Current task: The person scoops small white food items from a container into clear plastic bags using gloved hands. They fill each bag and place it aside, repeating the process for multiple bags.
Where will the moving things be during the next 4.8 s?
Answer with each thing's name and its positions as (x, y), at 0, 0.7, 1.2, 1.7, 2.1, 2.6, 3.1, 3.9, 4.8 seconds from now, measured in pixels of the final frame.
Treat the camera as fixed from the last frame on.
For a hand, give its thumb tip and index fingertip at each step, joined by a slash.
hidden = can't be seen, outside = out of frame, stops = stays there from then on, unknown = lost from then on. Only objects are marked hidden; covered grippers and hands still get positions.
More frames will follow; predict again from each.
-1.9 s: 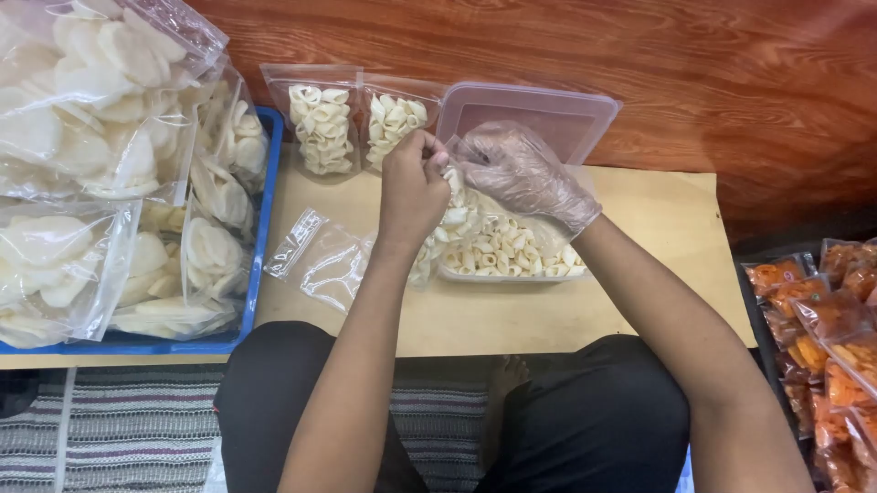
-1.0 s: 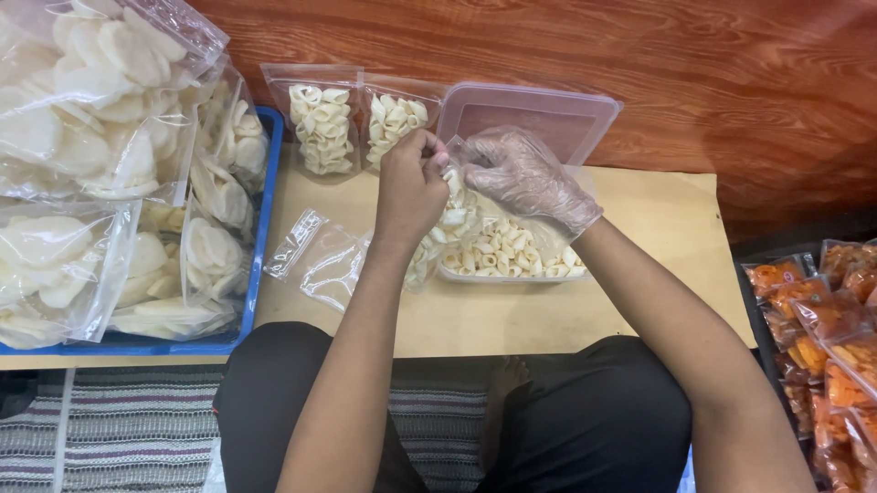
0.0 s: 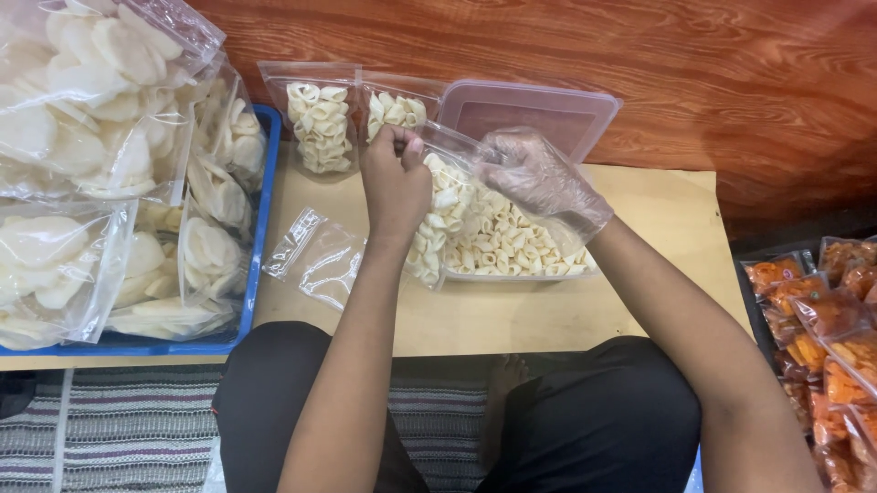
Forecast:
clear zip bag filled with white snacks: (441, 208) (445, 184) (442, 173) (384, 143) (331, 142) (325, 145) stops
clear plastic zip bag: (322, 259) (322, 259) (322, 259) (322, 259) (322, 259) (322, 259) (322, 259) (316, 270) (340, 257)
left hand: (415, 145)/(421, 149) (430, 119)/(420, 115) (483, 177)/(440, 123) (409, 235)/(326, 167) (388, 265)/(336, 192) (387, 258)/(336, 198) (376, 259)/(328, 209) (390, 315)/(371, 274) (324, 218)/(320, 198)
right hand: (474, 180)/(480, 178) (487, 140)/(488, 147) (485, 125)/(479, 122) (404, 108)/(406, 117) (337, 119)/(330, 113) (344, 122)/(350, 108) (352, 141)/(375, 128) (387, 232)/(387, 229) (386, 230)/(381, 220)

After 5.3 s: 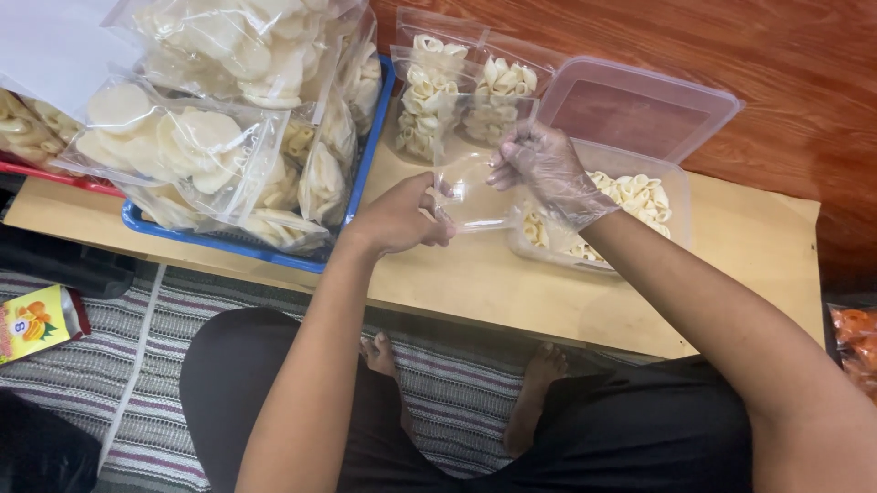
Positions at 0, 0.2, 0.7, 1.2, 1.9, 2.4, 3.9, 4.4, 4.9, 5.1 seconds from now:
clear plastic zip bag: (480, 167) (472, 178) (459, 203) (491, 188) (563, 189) (563, 190) (548, 182) (533, 173) (526, 172) (521, 169)
left hand: (445, 237)/(446, 198) (432, 217)/(437, 181) (438, 209)/(440, 154) (531, 172)/(503, 130) (604, 176)/(581, 160) (607, 169)/(592, 161) (582, 173)/(566, 192) (577, 177)/(569, 192) (588, 166)/(566, 189) (572, 175)/(561, 195)
right hand: (500, 145)/(503, 142) (495, 168)/(500, 164) (474, 212)/(475, 181) (493, 191)/(499, 155) (571, 198)/(579, 156) (585, 192)/(588, 151) (577, 183)/(580, 190) (575, 184)/(571, 196) (584, 179)/(581, 190) (572, 190)/(577, 195)

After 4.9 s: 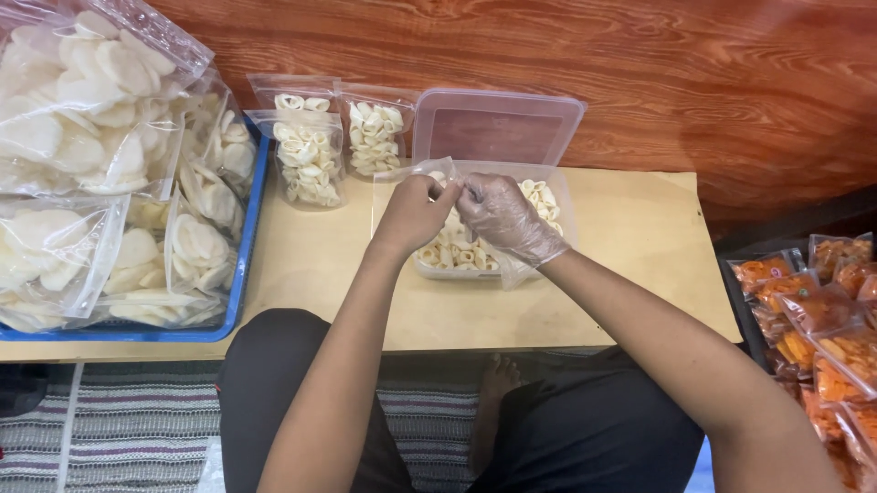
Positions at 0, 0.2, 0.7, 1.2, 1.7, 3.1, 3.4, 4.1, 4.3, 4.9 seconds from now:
clear plastic zip bag: (414, 199) (409, 196) (407, 194) (412, 178) (415, 168) (441, 198) (405, 216) (401, 213) (401, 220) (403, 206)
left hand: (456, 185)/(447, 209) (446, 195)/(443, 215) (454, 197)/(438, 216) (452, 205)/(436, 222) (457, 203)/(436, 214) (499, 259)/(502, 143) (493, 250)/(488, 172) (480, 252)/(486, 174) (479, 256)/(486, 194) (480, 263)/(488, 177)
right hand: (456, 197)/(456, 208) (449, 209)/(456, 212) (470, 196)/(481, 199) (458, 207)/(469, 216) (456, 221)/(477, 225) (482, 210)/(483, 217) (465, 212)/(461, 225) (450, 209)/(438, 188) (461, 226)/(453, 215) (452, 219)/(442, 197)

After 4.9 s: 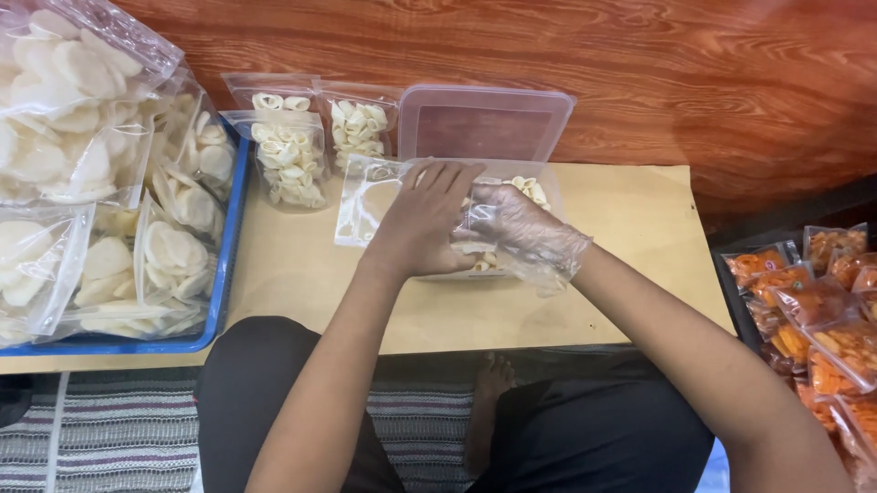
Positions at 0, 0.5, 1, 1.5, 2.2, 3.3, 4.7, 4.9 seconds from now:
clear plastic zip bag: (395, 204) (390, 215) (402, 221) (395, 213) (398, 214) stops
handful of white snack pieces: hidden hidden hidden hidden (483, 218) (509, 190) (474, 195) (472, 194)
left hand: (475, 260)/(481, 172) (473, 251)/(465, 216) (481, 251)/(476, 183) (461, 245)/(430, 187) (462, 251)/(430, 183) (469, 235)/(448, 171) (473, 239)/(463, 172) (471, 236)/(460, 169)
right hand: (445, 216)/(435, 195) (453, 231)/(452, 238) (446, 208)/(449, 204) (481, 266)/(479, 189) (484, 254)/(463, 214) (489, 204)/(483, 177) (472, 217)/(466, 187) (476, 218)/(467, 188)

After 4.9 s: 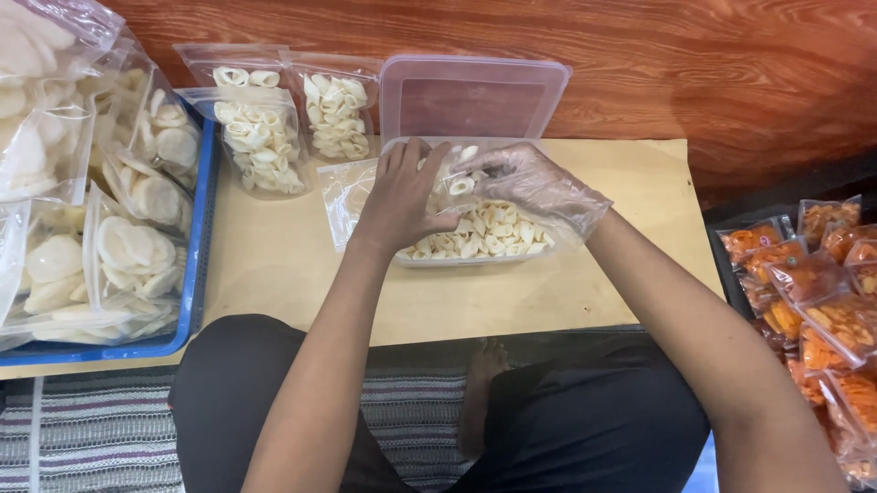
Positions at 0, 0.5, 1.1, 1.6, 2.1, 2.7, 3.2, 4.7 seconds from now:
handful of white snack pieces: hidden hidden hidden hidden (476, 209) (497, 168) (481, 168) (449, 187)
left hand: (461, 222)/(448, 150) (461, 218)/(444, 144) (467, 218)/(441, 147) (458, 202)/(437, 148) (456, 212)/(437, 141) (454, 214)/(437, 144) (463, 216)/(444, 148) (470, 222)/(451, 150)
right hand: (467, 204)/(457, 172) (462, 194)/(454, 167) (476, 206)/(470, 169) (477, 245)/(460, 207) (477, 241)/(464, 214) (475, 182)/(474, 159) (459, 187)/(458, 159) (447, 192)/(448, 174)

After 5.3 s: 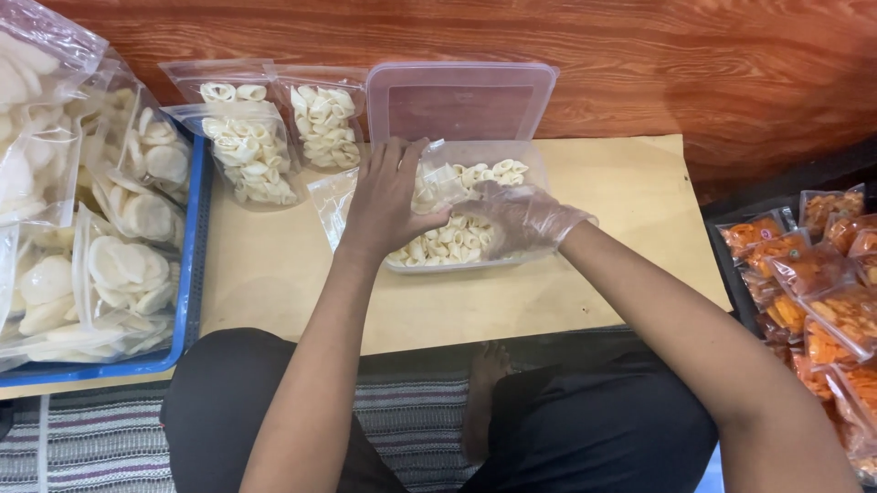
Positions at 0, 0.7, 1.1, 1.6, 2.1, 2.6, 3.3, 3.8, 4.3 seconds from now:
handful of white snack pieces: hidden (475, 215) (473, 213) (489, 180) (466, 158) (457, 175) (437, 182) (437, 188) (435, 194)
left hand: (455, 211)/(425, 143) (454, 212)/(426, 143) (454, 214)/(428, 145) (451, 212)/(426, 144) (452, 214)/(428, 145) (453, 216)/(429, 148) (453, 217)/(432, 152) (460, 230)/(443, 161) (462, 227)/(442, 158)
right hand: (484, 261)/(455, 208) (477, 238)/(467, 208) (482, 237)/(472, 221) (474, 196)/(465, 179) (457, 171)/(461, 148) (446, 176)/(435, 146) (442, 193)/(446, 171) (439, 209)/(439, 191) (441, 206)/(441, 185)

